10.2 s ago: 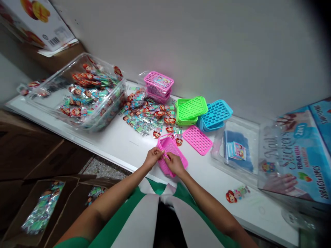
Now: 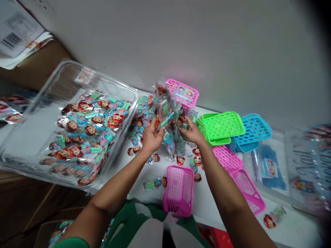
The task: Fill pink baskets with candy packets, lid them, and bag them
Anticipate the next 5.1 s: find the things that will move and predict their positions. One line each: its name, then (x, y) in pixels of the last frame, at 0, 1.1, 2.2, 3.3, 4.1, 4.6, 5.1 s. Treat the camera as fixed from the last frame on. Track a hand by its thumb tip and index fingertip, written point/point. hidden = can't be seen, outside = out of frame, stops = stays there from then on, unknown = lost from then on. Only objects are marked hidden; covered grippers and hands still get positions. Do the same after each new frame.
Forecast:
pink plastic basket: (179, 190) (179, 190) (197, 197) (200, 241) stops
loose heap of candy packets: (169, 123) (162, 140) stops
bunch of doll-print candy packets: hidden hidden (146, 192) (144, 185) (150, 192) (134, 192) (141, 189)
doll-print candy packet: hidden hidden hidden (167, 168) (164, 190) hidden hidden
right hand: (180, 129)/(180, 117) (215, 188)/(216, 180) (191, 204)/(187, 197) (171, 169)/(170, 169) (169, 183)/(165, 179) (145, 167)/(143, 162) (147, 194)/(137, 193)

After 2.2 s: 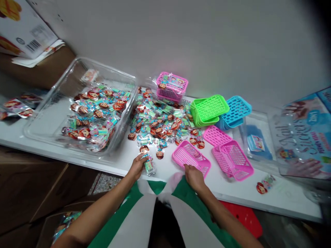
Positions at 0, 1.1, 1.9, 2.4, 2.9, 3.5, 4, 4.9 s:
bunch of doll-print candy packets: (148, 161) (146, 157) (151, 157) (137, 164) (144, 159) (144, 168) (141, 159) (140, 157)
doll-print candy packet: hidden (165, 142) (163, 156) hidden hidden hidden hidden hidden
left hand: (149, 158)/(148, 155) (149, 153)/(148, 152) (155, 152)/(157, 150) (142, 161)/(141, 162) (140, 155)/(144, 155) (149, 165)/(150, 163) (145, 156)/(147, 153) (144, 155)/(146, 151)
right hand: (188, 172)/(185, 169) (169, 141)/(168, 143) (167, 150)/(164, 148) (146, 145)/(144, 143) (149, 163)/(140, 162) (157, 151)/(152, 147) (159, 146)/(159, 145) (156, 122)/(154, 122)

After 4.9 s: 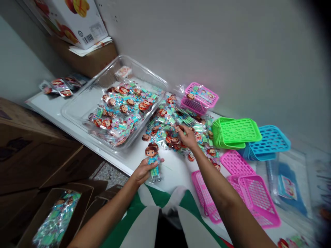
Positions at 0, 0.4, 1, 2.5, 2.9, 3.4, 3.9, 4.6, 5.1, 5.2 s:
bunch of doll-print candy packets: (154, 163) (162, 163) (158, 164) (161, 164) (161, 164) (165, 179) (162, 167) (161, 173) stops
doll-print candy packet: hidden hidden hidden hidden hidden (183, 132) (188, 149) (173, 161) hidden hidden
left hand: (159, 163)/(161, 159) (167, 165)/(169, 158) (161, 162)/(163, 160) (164, 162)/(166, 157) (163, 159)/(163, 154) (169, 179)/(172, 173) (166, 168)/(168, 164) (168, 170)/(167, 161) (164, 173)/(167, 173) (164, 172)/(166, 172)
right hand: (178, 130)/(175, 130) (174, 143)/(171, 146) (187, 124)/(185, 126) (193, 140)/(190, 140) (177, 155)/(173, 158) (185, 135)/(186, 137) (194, 148)/(193, 148) (180, 145)/(175, 144) (186, 122)/(187, 118) (188, 116)/(188, 113)

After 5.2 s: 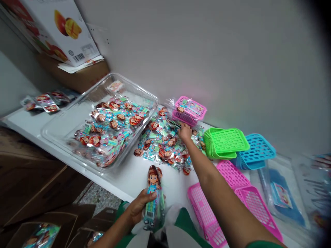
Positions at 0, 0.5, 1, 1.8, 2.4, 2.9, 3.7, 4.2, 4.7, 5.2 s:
bunch of doll-print candy packets: (153, 197) (156, 184) (147, 188) (153, 184) (153, 193) (154, 188) (151, 189) (144, 193) (143, 196) (150, 194)
doll-print candy packet: (175, 124) (173, 149) hidden hidden hidden hidden hidden hidden hidden hidden
doll-print candy packet: hidden hidden (170, 144) (172, 157) hidden hidden hidden hidden hidden hidden
doll-print candy packet: hidden hidden hidden hidden hidden (176, 142) (173, 173) (165, 185) (168, 190) hidden
left hand: (157, 194)/(160, 193) (156, 177)/(160, 172) (150, 183)/(154, 176) (154, 175)/(159, 170) (158, 188)/(160, 176) (158, 184)/(161, 179) (154, 186)/(158, 178) (150, 187)/(152, 182) (149, 190)/(150, 186) (153, 190)/(155, 183)
right hand: (180, 129)/(180, 125) (179, 155)/(177, 156) (173, 147)/(171, 145) (181, 165)/(176, 163) (181, 133)/(182, 129) (180, 146)/(181, 148) (183, 171)/(183, 172) (178, 168)/(179, 171) (169, 178)/(164, 172) (163, 186)/(162, 188)

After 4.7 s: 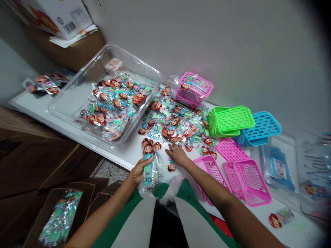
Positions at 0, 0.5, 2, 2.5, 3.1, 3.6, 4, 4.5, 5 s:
bunch of doll-print candy packets: (149, 165) (155, 164) (153, 170) (151, 167) (156, 166) (151, 169) (152, 167) (158, 168) (147, 168)
doll-print candy packet: hidden hidden hidden (176, 123) (171, 156) hidden hidden hidden hidden
doll-print candy packet: hidden hidden hidden hidden hidden hidden (177, 132) (170, 156) (166, 155)
left hand: (154, 160)/(154, 158) (158, 160)/(159, 155) (158, 164)/(160, 160) (154, 162)/(157, 158) (161, 162)/(162, 155) (156, 164)/(157, 161) (157, 160)/(158, 157) (162, 164)/(163, 158) (150, 163)/(152, 158)
right hand: (172, 153)/(168, 149) (166, 158)/(165, 160) (169, 140)/(167, 145) (177, 124)/(176, 127) (174, 141)/(176, 147) (172, 140)/(169, 137) (176, 130)/(179, 131) (170, 148)/(170, 150) (170, 155)/(175, 152)

